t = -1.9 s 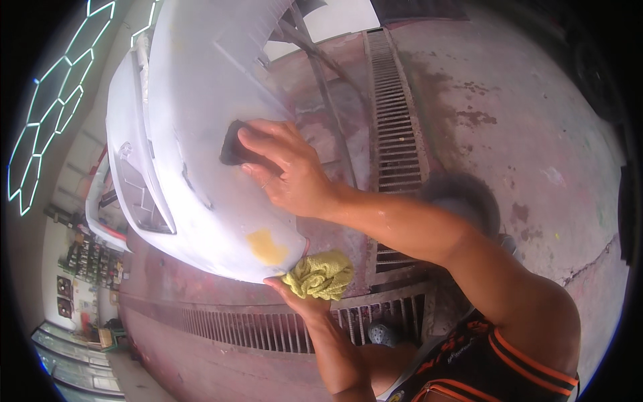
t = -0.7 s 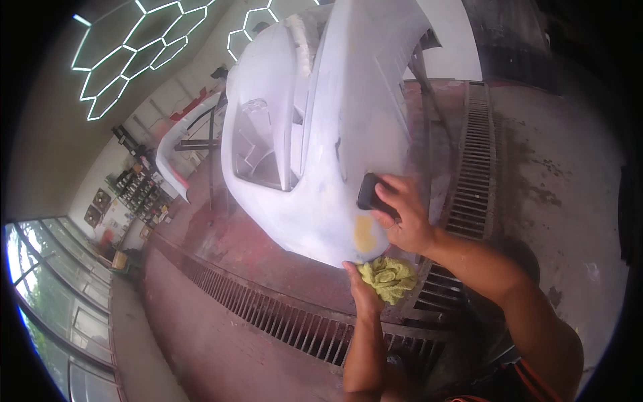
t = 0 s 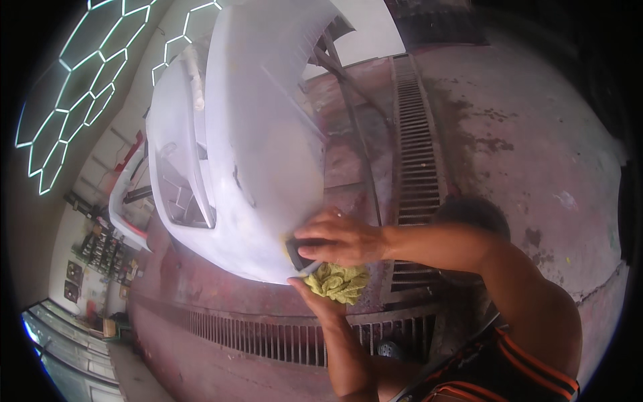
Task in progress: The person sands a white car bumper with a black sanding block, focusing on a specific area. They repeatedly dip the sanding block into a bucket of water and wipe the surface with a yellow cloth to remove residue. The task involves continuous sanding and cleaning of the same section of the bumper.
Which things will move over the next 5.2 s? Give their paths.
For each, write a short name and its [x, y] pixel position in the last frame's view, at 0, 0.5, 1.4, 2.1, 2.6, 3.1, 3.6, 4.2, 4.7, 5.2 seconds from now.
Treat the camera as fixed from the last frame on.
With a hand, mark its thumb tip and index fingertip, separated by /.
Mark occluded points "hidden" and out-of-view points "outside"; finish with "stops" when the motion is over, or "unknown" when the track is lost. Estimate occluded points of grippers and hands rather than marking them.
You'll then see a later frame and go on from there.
black sanding block: [303, 252] [449, 208] hidden [451, 252] hidden hidden hidden hidden hidden hidden
yellow cloth: [338, 281] [370, 289] [339, 290] [387, 261] [417, 248] [449, 252] [465, 254] [307, 78] [303, 243] [280, 92]
left hand: [286, 280]/[304, 252] [373, 274]/[366, 266] [333, 245]/[276, 203] [383, 230]/[366, 212] [380, 221]/[401, 197] [458, 247]/[448, 246] [467, 252]/[461, 249] [319, 94]/[307, 71] [316, 246]/[320, 235] [294, 117]/[298, 94]
right hand: [319, 249]/[303, 237] [449, 221]/[442, 207] [460, 260]/[451, 252] [461, 260]/[452, 251] [460, 259]/[451, 249] [470, 255]/[471, 247] [475, 253]/[473, 243] [470, 256]/[468, 254] stops

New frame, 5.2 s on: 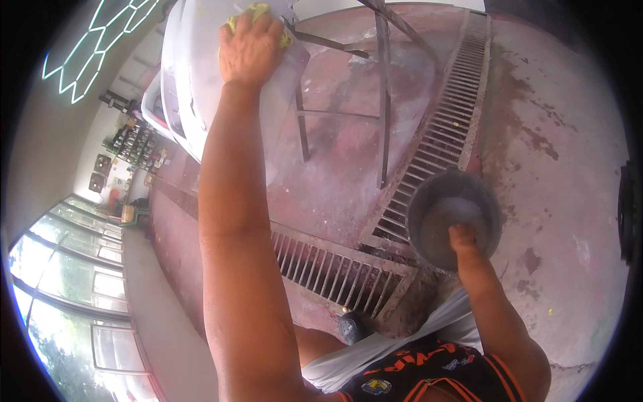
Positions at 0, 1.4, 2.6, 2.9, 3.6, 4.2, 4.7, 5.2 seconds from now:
black sanding block: hidden [236, 142] [257, 164] [235, 142] [248, 135] [256, 171] [221, 146] [261, 188]
yellow cloth: [258, 25] [273, 233] [276, 229] [277, 228] stops
left hand: [273, 47]/[276, 27] [236, 217]/[264, 190] [249, 207]/[263, 189] [256, 207]/[265, 189] [257, 209]/[268, 186] [239, 217]/[257, 190] [253, 203]/[262, 184] [250, 209]/[259, 186]
right hand: [457, 240]/[455, 235] [253, 164]/[225, 146] [260, 169]/[245, 155] [249, 154]/[225, 143] [257, 153]/[243, 136] [263, 177]/[241, 172] [239, 161]/[217, 152] [267, 188]/[245, 189]

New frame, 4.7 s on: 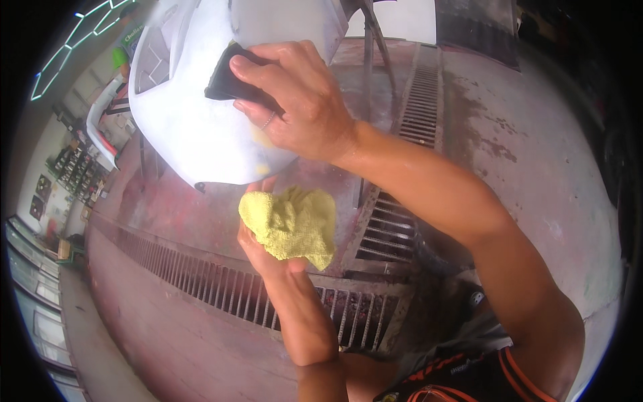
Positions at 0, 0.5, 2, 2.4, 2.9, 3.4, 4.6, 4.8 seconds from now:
black sanding block: [239, 79] [282, 164] [257, 151] [301, 99] [224, 74] [281, 125] [267, 74] [298, 117]
yellow cloth: [289, 224] [286, 234] [293, 238] [289, 237] [294, 237] [299, 237] [293, 241] [303, 238]
left hand: [251, 199]/[262, 174] [238, 214]/[256, 178] [233, 223]/[266, 176] [228, 225]/[266, 170] [234, 224]/[264, 174] [241, 214]/[266, 170] [242, 219]/[265, 169] [251, 209]/[276, 162]
right hand: [249, 121]/[239, 78] [283, 170]/[261, 158] [280, 163]/[248, 157] [294, 126]/[300, 81] [240, 116]/[222, 80] [269, 138]/[259, 107] [267, 107]/[274, 68] [287, 127]/[291, 93]

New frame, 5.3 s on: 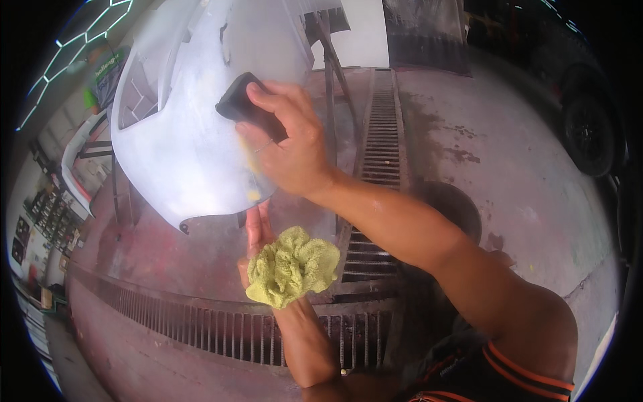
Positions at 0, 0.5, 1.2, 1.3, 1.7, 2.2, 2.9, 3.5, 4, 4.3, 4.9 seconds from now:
black sanding block: [248, 106] [269, 175] [273, 168] [266, 116] [229, 109] [281, 174] [272, 137] [256, 154] [275, 181] [273, 171] [314, 101]
yellow cloth: [291, 267] [293, 265] [300, 259] [310, 258] [310, 250] [305, 251] [299, 254] [298, 256] [303, 252] [300, 252] [305, 250]
left hand: [243, 245]/[251, 199] [244, 236]/[253, 191] [257, 232]/[267, 190] [263, 232]/[274, 188] [260, 238]/[268, 192] [254, 233]/[269, 186] [247, 243]/[261, 190] [255, 241]/[265, 192] [253, 236]/[266, 188] stops
right hand: [248, 139]/[253, 102] [267, 181]/[266, 148] [271, 179]/[263, 151] [269, 157]/[260, 126] [246, 150]/[220, 118] [283, 184]/[264, 164] [274, 168]/[266, 138] [272, 179]/[253, 165] [288, 185]/[263, 183] [287, 180]/[260, 177] [308, 127]/[303, 88]

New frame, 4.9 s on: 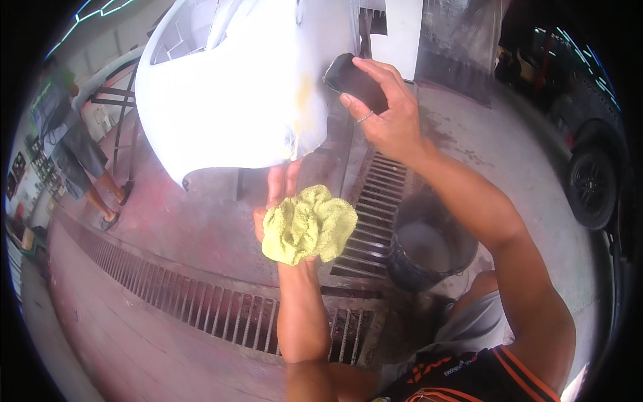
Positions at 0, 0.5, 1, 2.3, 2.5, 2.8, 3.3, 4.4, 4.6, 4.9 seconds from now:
black sanding block: [354, 82] [266, 114] [301, 137] [309, 135] [293, 140] [275, 143] [411, 222] [316, 69] [311, 121] [314, 128]
yellow cloth: [308, 225] [308, 227] [314, 228] [326, 229] [314, 230] [314, 231] [310, 231] [311, 231] [314, 235] [317, 234]
left hand: [260, 201]/[278, 155] [256, 198]/[270, 161] [275, 203]/[284, 161] [282, 196]/[294, 157] [279, 204]/[288, 160] [269, 214]/[285, 160] [260, 215]/[280, 160] [263, 206]/[277, 163] [267, 210]/[277, 164] [273, 215]/[279, 166]
right hand: [341, 106]/[348, 68] [274, 139]/[254, 106] [308, 150]/[284, 130] [305, 156]/[283, 145] [304, 155]/[283, 149] [289, 154]/[267, 145] [417, 228]/[406, 218] [308, 109]/[311, 70] [300, 135]/[298, 106] [305, 144]/[304, 111]

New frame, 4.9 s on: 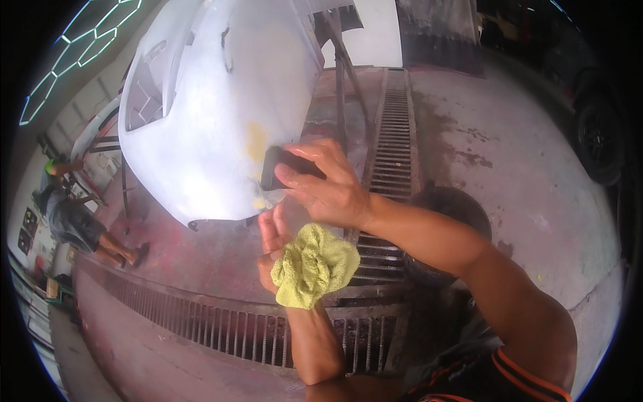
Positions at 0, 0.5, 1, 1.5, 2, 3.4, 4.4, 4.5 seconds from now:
black sanding block: [285, 169] [245, 91] [282, 156] [255, 98] [270, 159] [224, 112] [384, 204] [386, 216]
yellow cloth: [313, 265] [317, 270] [316, 266] [322, 271] [316, 269] [317, 272] [352, 262] [369, 275]
left hand: [268, 257]/[268, 204] [270, 255]/[272, 200] [278, 257]/[271, 205] [278, 262]/[271, 203] [276, 259]/[267, 203] [276, 260]/[267, 203] [344, 234]/[343, 210] [371, 234]/[373, 226]
right hand: [283, 183]/[267, 159] [246, 139]/[238, 99] [274, 171]/[262, 146] [256, 136]/[253, 101] [268, 172]/[253, 146] [232, 150]/[214, 125] [391, 219]/[380, 193] [393, 229]/[382, 200]

